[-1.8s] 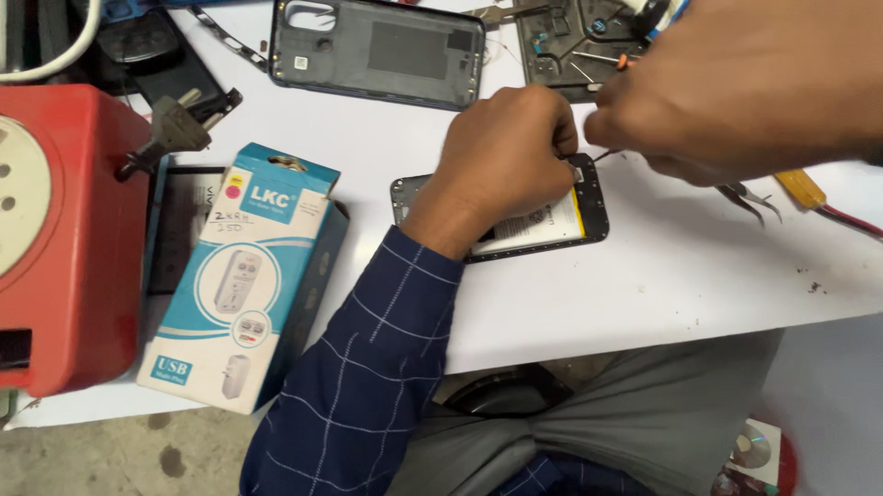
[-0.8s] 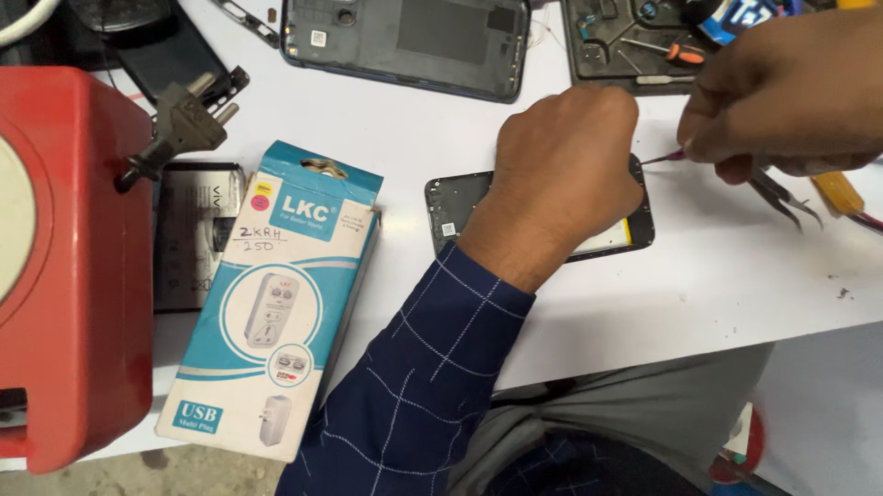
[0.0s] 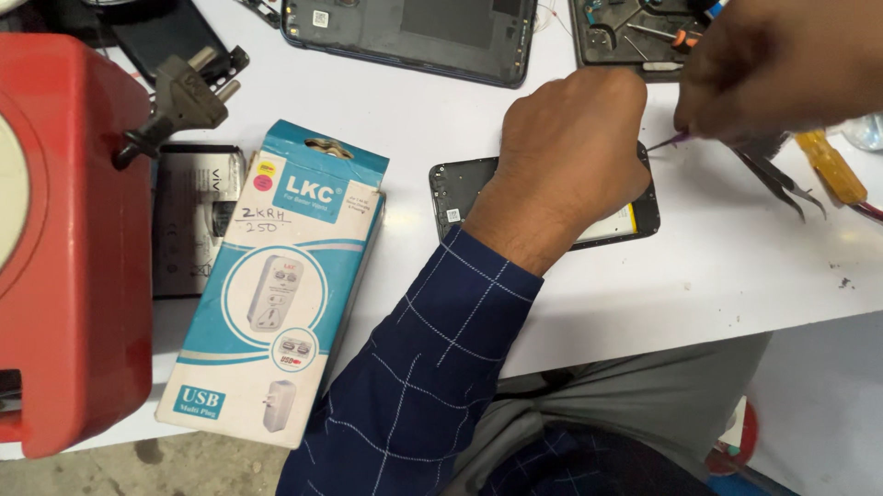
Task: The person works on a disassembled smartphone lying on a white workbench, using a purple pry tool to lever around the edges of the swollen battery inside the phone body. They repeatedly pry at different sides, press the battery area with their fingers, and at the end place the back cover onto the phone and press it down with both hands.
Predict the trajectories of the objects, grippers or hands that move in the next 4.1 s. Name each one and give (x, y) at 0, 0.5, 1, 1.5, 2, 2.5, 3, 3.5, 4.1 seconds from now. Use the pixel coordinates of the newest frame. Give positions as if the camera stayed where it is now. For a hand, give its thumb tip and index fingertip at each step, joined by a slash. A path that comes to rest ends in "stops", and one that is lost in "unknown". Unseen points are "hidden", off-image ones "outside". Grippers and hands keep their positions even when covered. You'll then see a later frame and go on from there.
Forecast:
purple precision screwdriver: (697, 131) (692, 133) (694, 133) (677, 137) (675, 130) (668, 139) (626, 130) (635, 138) (630, 142)
opened smartphone body with battery: (544, 201) (542, 200) (540, 201) (537, 199) (535, 201) (507, 203) (492, 206) (482, 216) (477, 213)
left hand: (605, 158)/(607, 140) (605, 157)/(606, 135) (601, 159)/(602, 139) (601, 156)/(602, 139) (592, 165)/(597, 146) (574, 145)/(571, 137) (549, 221)/(532, 145) (591, 269)/(567, 160) (565, 260)/(547, 161)
right hand: (708, 137)/(698, 133) (736, 139)/(694, 131) (699, 137)/(701, 129) (715, 141)/(696, 135) (676, 134)/(685, 129) (661, 146)/(655, 130) (629, 140)/(628, 115) (637, 150)/(634, 124) (629, 150)/(630, 129)

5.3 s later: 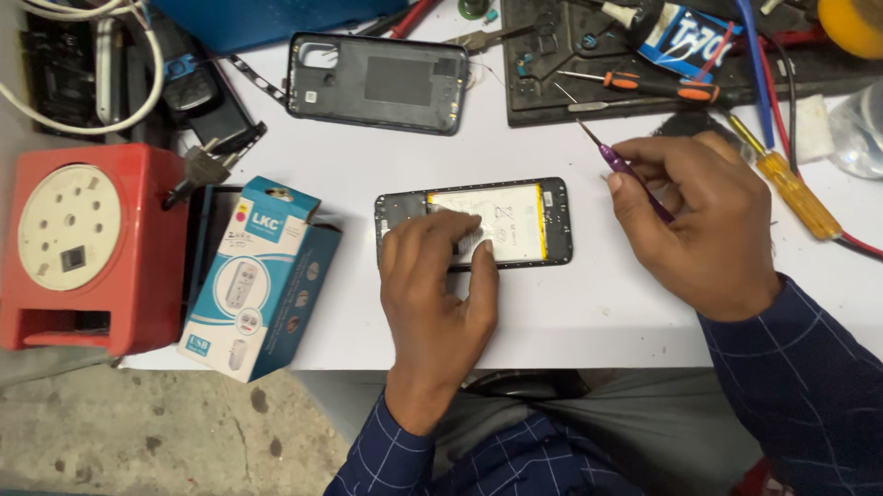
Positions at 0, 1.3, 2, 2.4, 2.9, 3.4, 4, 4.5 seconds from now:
blue phone back cover: (377, 84) (387, 79) (460, 64) (520, 167) (512, 212) stops
opened smartphone body with battery: (473, 225) (501, 218) (516, 209) (519, 208) stops
left hand: (484, 247)/(474, 224) (450, 245)/(412, 198) (473, 251)/(430, 187) (434, 214)/(402, 169) (432, 210)/(412, 170) (436, 229)/(419, 192) (436, 243)/(411, 199) (434, 243)/(427, 179)
right hand: (617, 177)/(624, 153) (450, 124)/(439, 6) (538, 60)/(555, 45) (616, 185)/(605, 156) (566, 266)/(566, 183) (575, 259)/(565, 154) (578, 260)/(574, 154) (577, 261)/(573, 163)

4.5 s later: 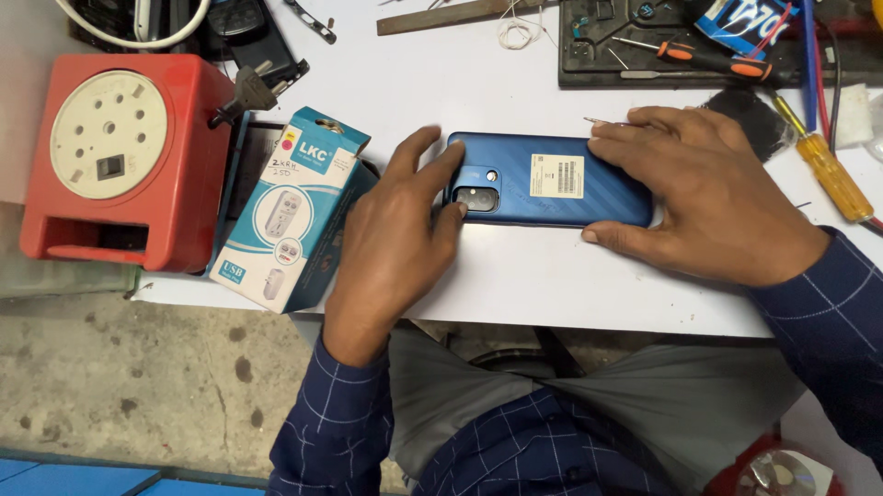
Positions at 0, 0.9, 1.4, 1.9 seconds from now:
blue phone back cover: (549, 180) (545, 190) (540, 185) (543, 198)
opened smartphone body with battery: (549, 185) (545, 194) (539, 189) (543, 202)
left hand: (455, 211)/(453, 146) (447, 220)/(454, 156) (453, 218)/(456, 145) (518, 227)/(491, 145)
right hand: (593, 242)/(599, 145) (587, 254)/(598, 165) (589, 254)/(600, 164) (585, 326)/(623, 196)

